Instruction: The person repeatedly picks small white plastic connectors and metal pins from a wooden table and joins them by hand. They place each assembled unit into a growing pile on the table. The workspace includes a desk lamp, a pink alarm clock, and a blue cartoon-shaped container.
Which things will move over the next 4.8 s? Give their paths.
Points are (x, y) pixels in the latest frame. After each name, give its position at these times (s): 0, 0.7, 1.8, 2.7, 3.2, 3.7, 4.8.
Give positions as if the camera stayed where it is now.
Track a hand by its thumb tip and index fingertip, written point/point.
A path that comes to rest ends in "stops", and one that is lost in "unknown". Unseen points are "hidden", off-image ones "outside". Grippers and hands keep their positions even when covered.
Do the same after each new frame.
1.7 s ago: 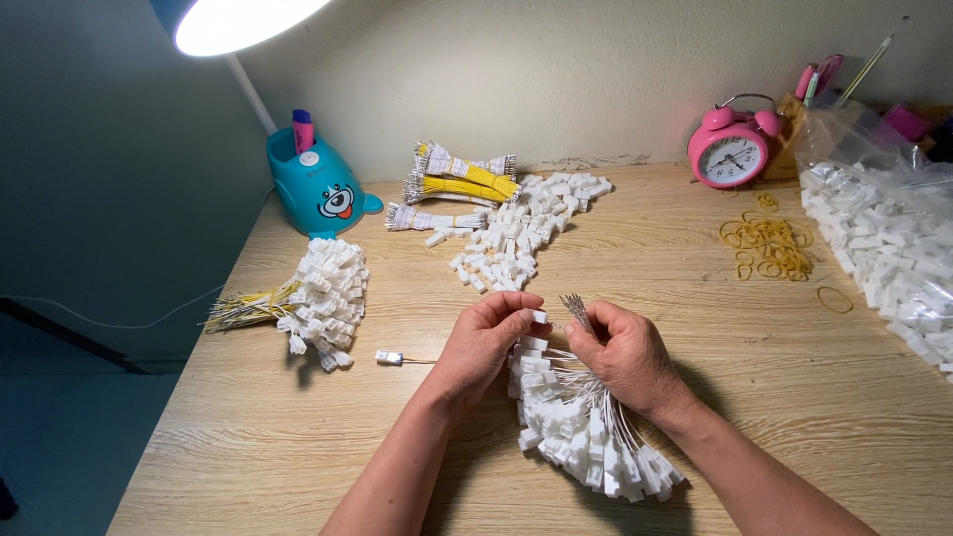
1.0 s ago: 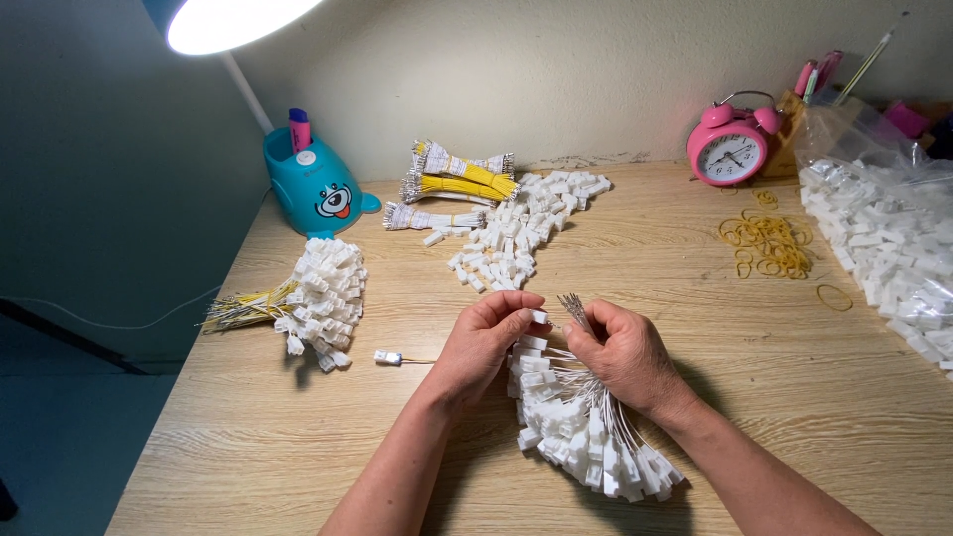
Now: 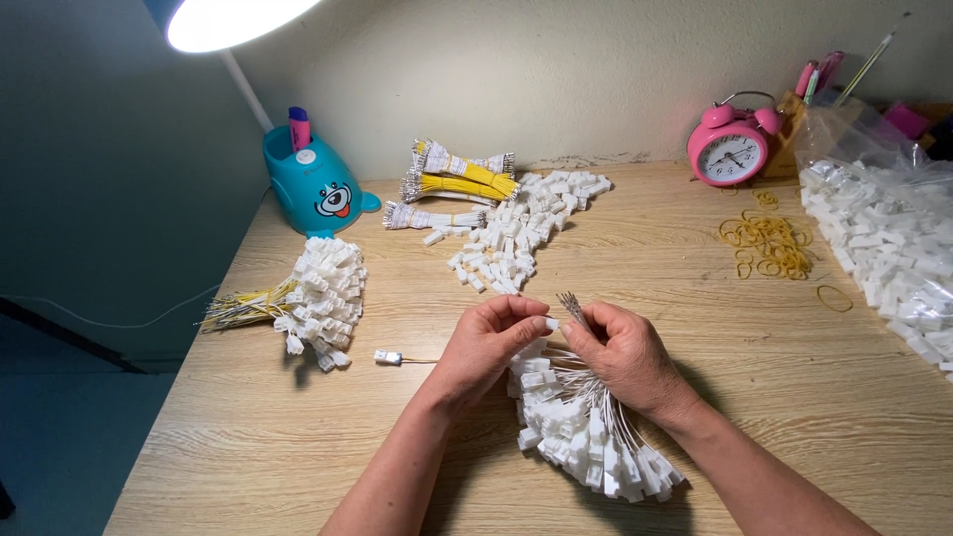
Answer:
small white plastic connector: hidden hidden hidden hidden (510, 300) (531, 312) (528, 312)
left hand: (548, 323)/(547, 309) (545, 329)/(551, 309) (473, 281)/(477, 272) (508, 301)/(502, 301) (520, 310)/(514, 286) (519, 318)/(534, 300) (516, 309)/(527, 298)

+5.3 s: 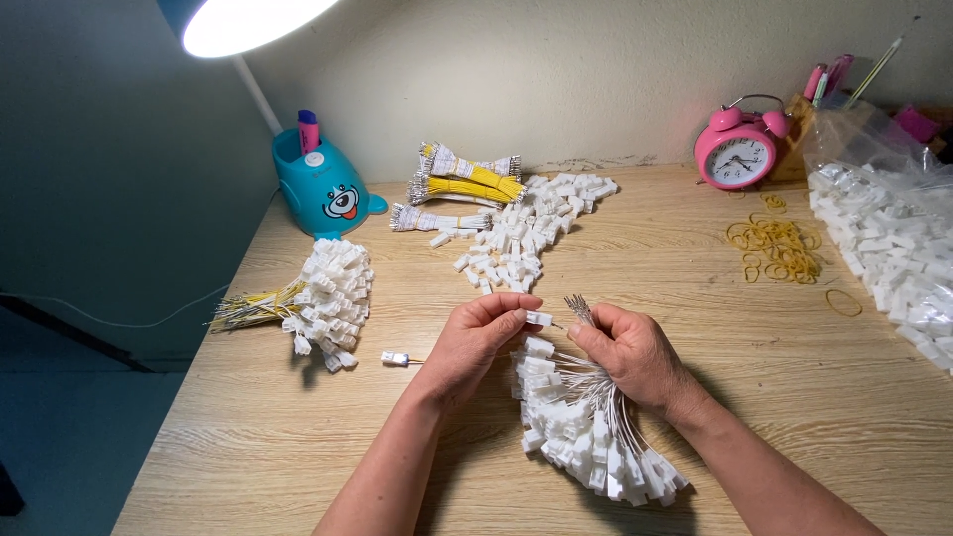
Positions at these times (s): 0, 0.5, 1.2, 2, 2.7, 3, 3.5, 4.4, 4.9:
left hand: (527, 314)/(539, 301) (532, 316)/(544, 302) (537, 321)/(547, 307) (529, 332)/(544, 316) (559, 309)/(555, 307) (560, 311)/(558, 315) (551, 310)/(560, 303) (551, 310)/(558, 309) (552, 313)/(544, 293)
right hand: (574, 326)/(584, 345) (576, 327)/(584, 345) (569, 329)/(580, 347) (566, 328)/(575, 352) (560, 341)/(561, 347) (561, 342)/(560, 342) (564, 335)/(562, 336) (569, 335)/(573, 331) (569, 328)/(576, 333)

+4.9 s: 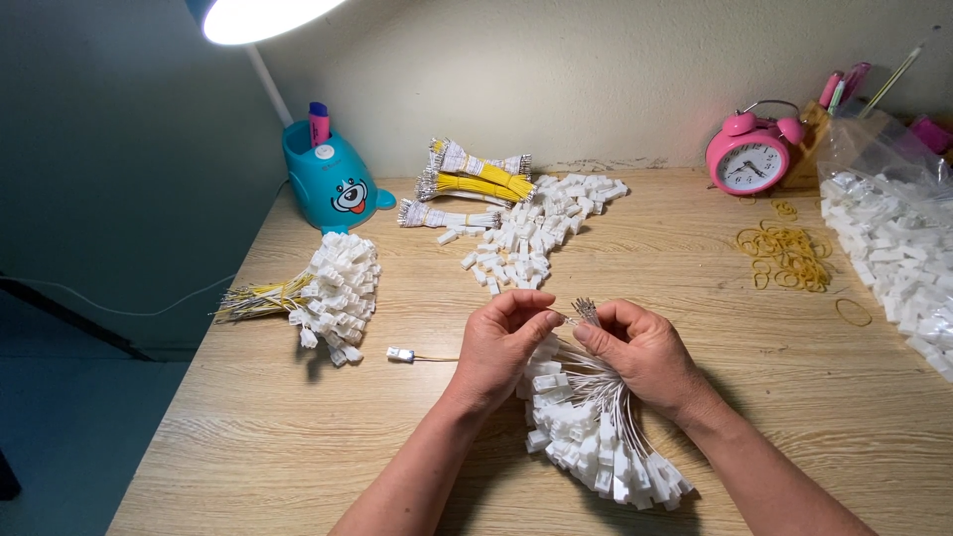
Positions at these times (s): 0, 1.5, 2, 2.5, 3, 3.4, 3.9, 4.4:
small white plastic connector: hidden hidden hidden hidden hidden (533, 306) (525, 313) (507, 297)
left hand: (559, 313)/(552, 293) (559, 320)/(548, 285) (524, 294)/(517, 264) (499, 287)/(492, 278) (496, 291)/(493, 275) (522, 311)/(531, 295) (520, 302)/(531, 288) (502, 312)/(512, 276)

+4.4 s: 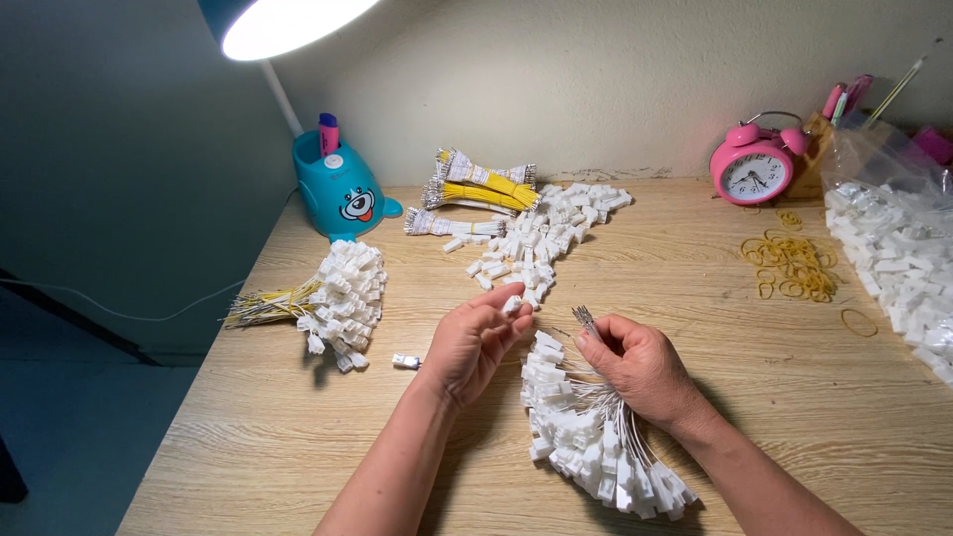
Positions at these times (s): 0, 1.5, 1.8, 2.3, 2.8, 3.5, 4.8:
small white plastic connector: (512, 305) (552, 317) (553, 317) (562, 324) (565, 330) hidden hidden
left hand: (507, 320)/(517, 284) (553, 319)/(552, 296) (554, 318)/(551, 295) (565, 328)/(561, 304) (567, 332)/(561, 313) (559, 332)/(560, 321) (568, 319)/(566, 319)

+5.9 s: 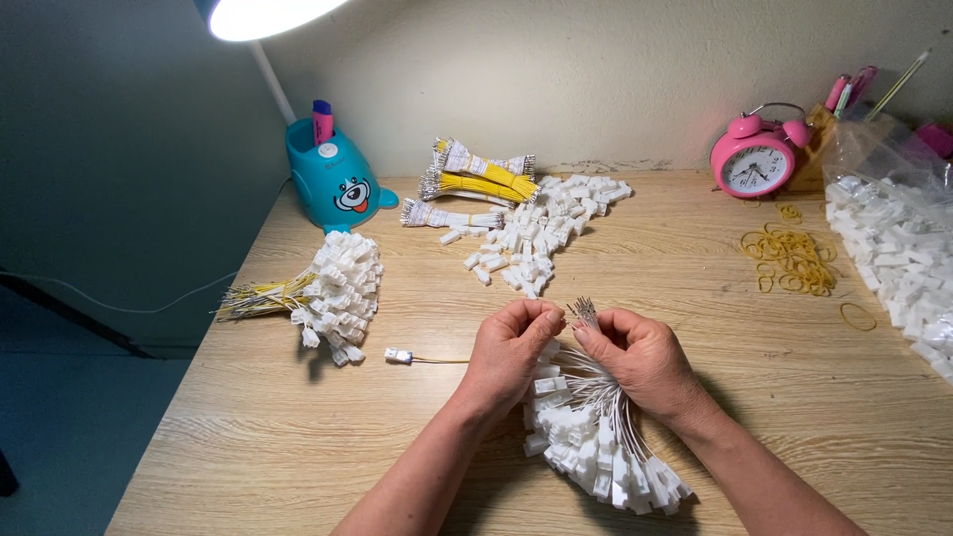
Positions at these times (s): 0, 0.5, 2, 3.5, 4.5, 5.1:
left hand: (561, 313)/(564, 314) (565, 318)/(564, 322) (538, 290)/(525, 295) (546, 320)/(548, 295) (554, 326)/(557, 302) (551, 321)/(553, 293)

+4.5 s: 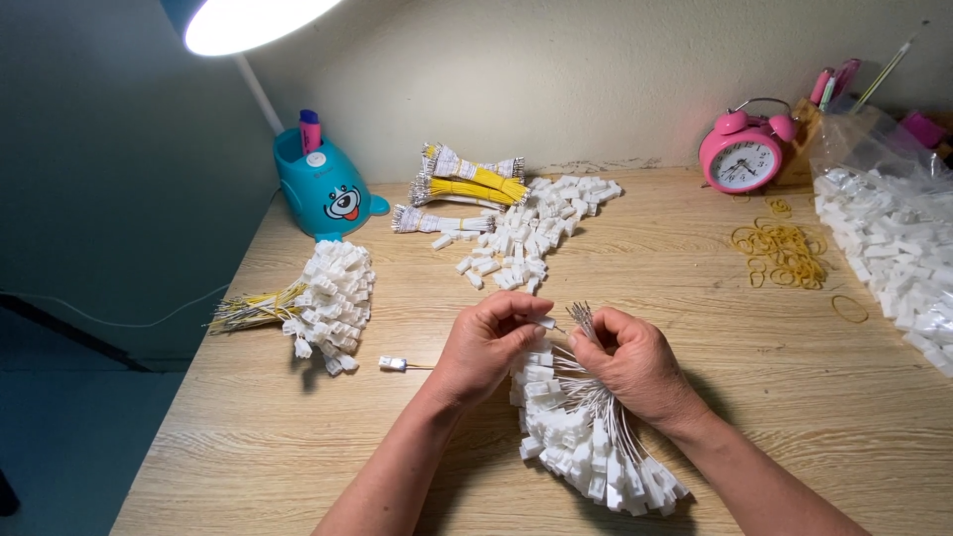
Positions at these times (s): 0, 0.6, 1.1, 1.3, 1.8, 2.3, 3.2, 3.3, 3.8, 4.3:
right hand: (572, 337)/(581, 344) (573, 338)/(580, 346) (572, 338)/(580, 346) (572, 339)/(580, 347) (573, 340)/(580, 346) (569, 341)/(577, 349) (564, 342)/(562, 345) (563, 342)/(560, 345) (562, 341)/(562, 342) (572, 333)/(575, 340)

